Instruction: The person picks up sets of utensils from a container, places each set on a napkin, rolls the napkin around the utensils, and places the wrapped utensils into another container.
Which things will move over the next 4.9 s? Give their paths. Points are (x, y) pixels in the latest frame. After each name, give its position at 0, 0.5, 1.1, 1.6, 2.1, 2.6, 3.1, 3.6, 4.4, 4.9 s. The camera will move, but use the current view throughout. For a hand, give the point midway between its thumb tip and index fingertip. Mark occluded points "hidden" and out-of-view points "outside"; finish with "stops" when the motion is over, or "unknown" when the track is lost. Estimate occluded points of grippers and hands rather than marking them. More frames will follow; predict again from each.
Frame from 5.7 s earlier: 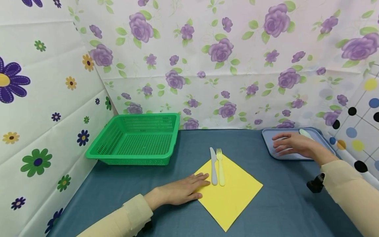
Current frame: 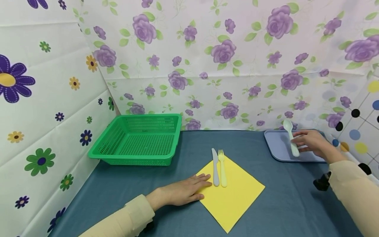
pale green plastic spoon: (291, 138) (285, 138) (280, 138) (272, 139) (266, 140) (260, 143) (255, 147) (250, 150) (241, 158) (235, 163)
right hand: (286, 137) (280, 137) (274, 137) (266, 138) (260, 139) (256, 142) (250, 145) (246, 149) (236, 157) (231, 162)

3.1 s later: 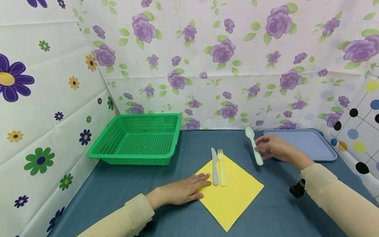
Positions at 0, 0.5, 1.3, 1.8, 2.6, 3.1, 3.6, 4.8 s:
pale green plastic spoon: (254, 146) (250, 150) (240, 158) (235, 163) (229, 166) stops
right hand: (250, 145) (246, 148) (235, 156) (230, 161) (225, 165) stops

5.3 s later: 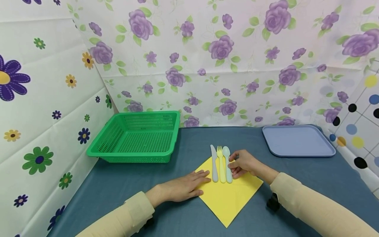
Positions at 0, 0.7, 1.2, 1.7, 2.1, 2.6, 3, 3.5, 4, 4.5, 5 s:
pale green plastic spoon: (227, 165) (227, 165) (228, 165) (235, 163) stops
right hand: (224, 162) (224, 163) (225, 162) (227, 157) (229, 155) (228, 161) (230, 165) (229, 172) (233, 180) (233, 189) (233, 198)

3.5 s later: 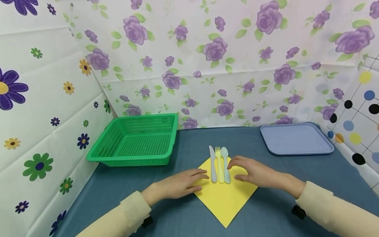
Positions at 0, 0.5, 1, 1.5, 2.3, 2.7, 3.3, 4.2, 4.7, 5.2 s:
yellow paper napkin: (224, 187) (224, 187) (224, 187) (224, 187) (223, 187) (223, 187) (222, 184) (223, 176) (223, 175) (222, 171)
left hand: (203, 182) (203, 185) (206, 189) (209, 197) (208, 200) (207, 198) (207, 196) (204, 184) (205, 180) (207, 165)
right hand: (228, 172) (231, 180) (231, 189) (232, 198) (232, 203) (233, 202) (233, 189) (234, 176) (234, 173) (233, 167)

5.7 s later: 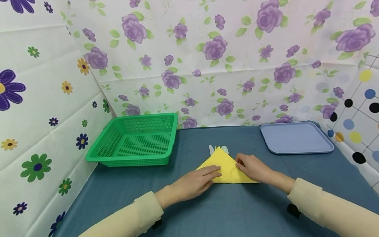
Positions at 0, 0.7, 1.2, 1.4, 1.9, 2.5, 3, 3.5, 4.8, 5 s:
right hand: (232, 163) (232, 164) (231, 163) (231, 163) (230, 164) (227, 172) (231, 184) (240, 189) (229, 168) (226, 169)

